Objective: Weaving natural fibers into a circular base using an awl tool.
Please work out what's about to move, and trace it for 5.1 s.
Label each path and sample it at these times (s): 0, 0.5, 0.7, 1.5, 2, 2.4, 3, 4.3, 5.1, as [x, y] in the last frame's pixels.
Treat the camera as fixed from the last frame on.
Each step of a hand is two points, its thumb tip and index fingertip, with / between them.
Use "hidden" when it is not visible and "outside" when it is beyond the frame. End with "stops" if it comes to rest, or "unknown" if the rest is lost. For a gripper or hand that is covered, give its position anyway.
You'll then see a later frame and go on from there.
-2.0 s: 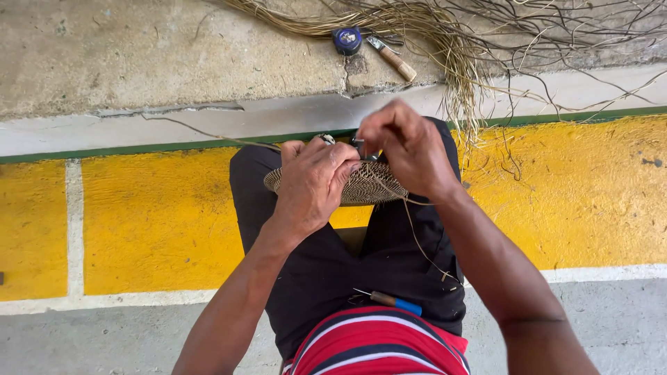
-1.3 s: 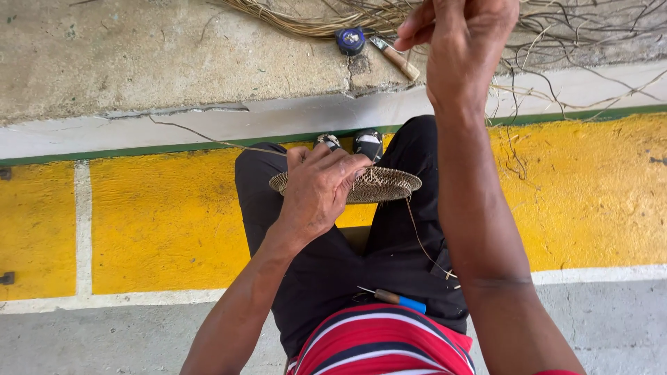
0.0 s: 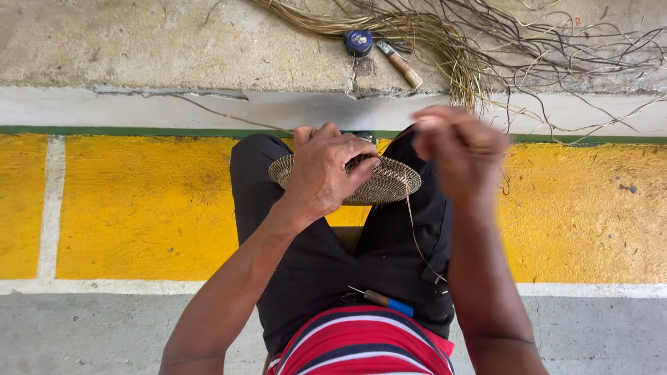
thin tan fiber strand: [421, 142] [409, 113] [415, 120] [412, 142] [422, 141] [414, 168] [395, 204] [377, 101] [413, 122]
left hand: [377, 166]/[374, 155] [370, 170]/[377, 151] [359, 164]/[376, 148] [357, 163]/[379, 150] [358, 164]/[379, 150] [359, 166]/[380, 152] [361, 171]/[382, 163] [362, 161]/[377, 156] [355, 165]/[375, 150]
right hand: [423, 124]/[419, 121] [410, 171]/[421, 155] [408, 178]/[413, 166] [385, 172]/[390, 166] [377, 173]/[386, 163] [385, 180]/[387, 163] [383, 134]/[379, 140] outside/[401, 30] [381, 180]/[386, 169]

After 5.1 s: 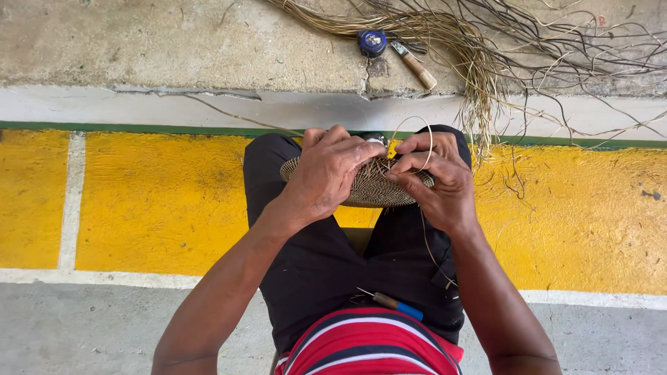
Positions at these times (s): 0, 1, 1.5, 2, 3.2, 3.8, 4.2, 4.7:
thin tan fiber strand: [423, 121] [415, 167] [368, 114] [376, 115] [410, 124] [411, 138] [411, 147] [395, 183]
left hand: [363, 164]/[383, 149] [366, 164]/[390, 154] [374, 164]/[391, 157] [370, 155]/[385, 149] [377, 169]/[380, 155] [368, 166]/[386, 147] [367, 169]/[385, 150] [369, 174]/[390, 152]
right hand: [389, 179]/[395, 169] [402, 168]/[397, 154] [407, 76]/[398, 75] [387, 59]/[395, 82] [388, 177]/[396, 169] [385, 173]/[390, 164] [391, 170]/[392, 158] [388, 155]/[380, 151]

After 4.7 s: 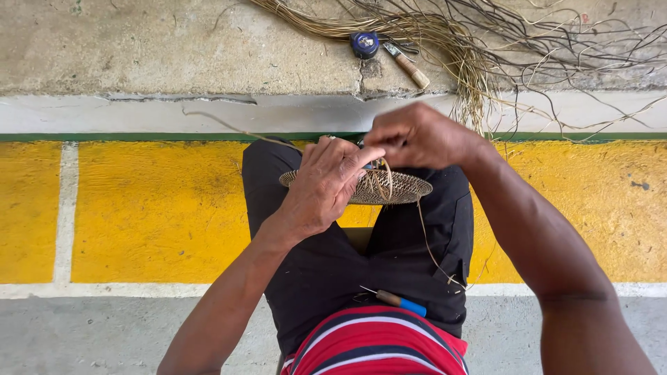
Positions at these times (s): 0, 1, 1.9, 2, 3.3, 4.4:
thin tan fiber strand: [388, 182] hidden [415, 230] [411, 226] hidden hidden
thin tan fiber strand: [428, 249] [419, 261] [432, 255] stops
left hand: [361, 173]/[381, 151] [369, 175]/[384, 164] [368, 159]/[368, 152] [368, 159]/[368, 151] [368, 157]/[380, 141] [372, 159]/[368, 153]
right hand: [380, 155]/[371, 151] outside/[415, 1] [382, 154]/[375, 143] [382, 153]/[374, 141] [399, 148]/[395, 136] [385, 173]/[386, 154]

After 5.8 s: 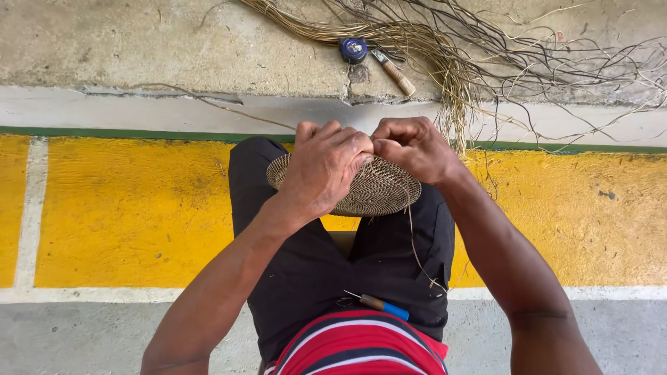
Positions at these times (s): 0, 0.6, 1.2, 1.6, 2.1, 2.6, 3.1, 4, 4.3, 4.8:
round woven fiber base: [346, 183] [350, 175] [343, 178] [331, 166] [332, 157] [331, 153] [327, 152] [332, 156] stops
wooden-handled knife: [394, 73] [394, 73] [396, 76] [423, 101] [404, 146] [409, 148] [378, 158] [380, 160] [374, 183] [376, 183]
thin tan fiber strand: [416, 255] [417, 250] [383, 249] [376, 243] [400, 224] [395, 241] [357, 251] [343, 260] [337, 268] [340, 275]
left hand: [373, 160]/[367, 152] [356, 150]/[357, 153] [327, 164]/[322, 151] [354, 182]/[335, 172] [342, 166]/[329, 163] [373, 169]/[382, 173] [353, 168]/[360, 178] [357, 186]/[360, 195] [361, 195]/[362, 204] [365, 203]/[363, 206]
right hand: [378, 148]/[376, 153] [416, 115]/[412, 116] [394, 93]/[401, 73] [417, 114]/[413, 101] [384, 159]/[385, 148] [389, 163]/[393, 134] [374, 160]/[371, 124] [382, 172]/[372, 159] [380, 190]/[374, 175] [380, 193]/[379, 178]

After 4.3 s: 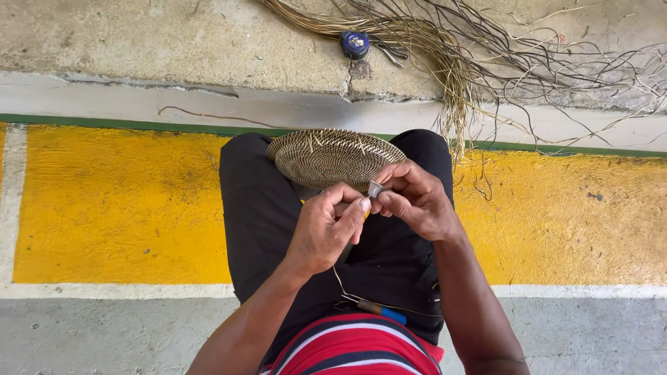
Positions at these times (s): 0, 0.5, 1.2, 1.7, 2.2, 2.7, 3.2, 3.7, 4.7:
wooden-handled knife: [379, 191] [382, 191] [381, 194] [381, 195] [392, 190] [376, 196] [463, 142] [393, 189] [392, 71]
thin tan fiber strand: [338, 277] [341, 285] [341, 289] [342, 280] [340, 284] [338, 281] [337, 287] [336, 290] [303, 292]
left hand: [366, 203]/[365, 212] [369, 211]/[367, 214] [366, 219]/[363, 220] [371, 214]/[367, 218] [365, 217]/[361, 222] [364, 202]/[361, 198] [355, 210]/[353, 205] [362, 216]/[359, 222] [342, 211]/[341, 210]
right hand: [384, 197]/[378, 182] [384, 201]/[383, 185] [421, 174]/[417, 160] [386, 203]/[381, 188] [401, 192]/[396, 181] [376, 205]/[369, 188] [448, 152]/[445, 135] [390, 200]/[387, 179] [388, 68]/[388, 61]

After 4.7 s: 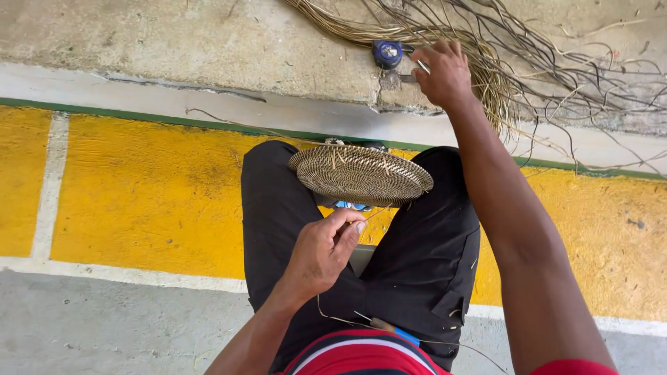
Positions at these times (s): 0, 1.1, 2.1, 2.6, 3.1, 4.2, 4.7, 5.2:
round woven fiber base: [361, 175] [366, 179] [365, 212] [361, 211] [367, 212] [368, 221] stops
wooden-handled knife: [419, 77] [441, 97] stops
thin tan fiber strand: [319, 304] hidden [455, 223] [458, 237] [456, 235] [451, 287] [428, 260] [416, 258]
left hand: [362, 224]/[360, 223] [351, 148]/[352, 141] [393, 168]/[392, 169] [391, 175]/[389, 175] [392, 183]/[391, 179] [389, 216]/[395, 207] [399, 214]/[400, 203] [393, 219]/[398, 198]
right hand: [415, 73]/[415, 66] [485, 174]/[478, 167] [410, 193]/[420, 192] [400, 189]/[410, 186] [401, 196]/[411, 190] [397, 180]/[404, 188] [573, 100]/[540, 104] [406, 223]/[420, 220]

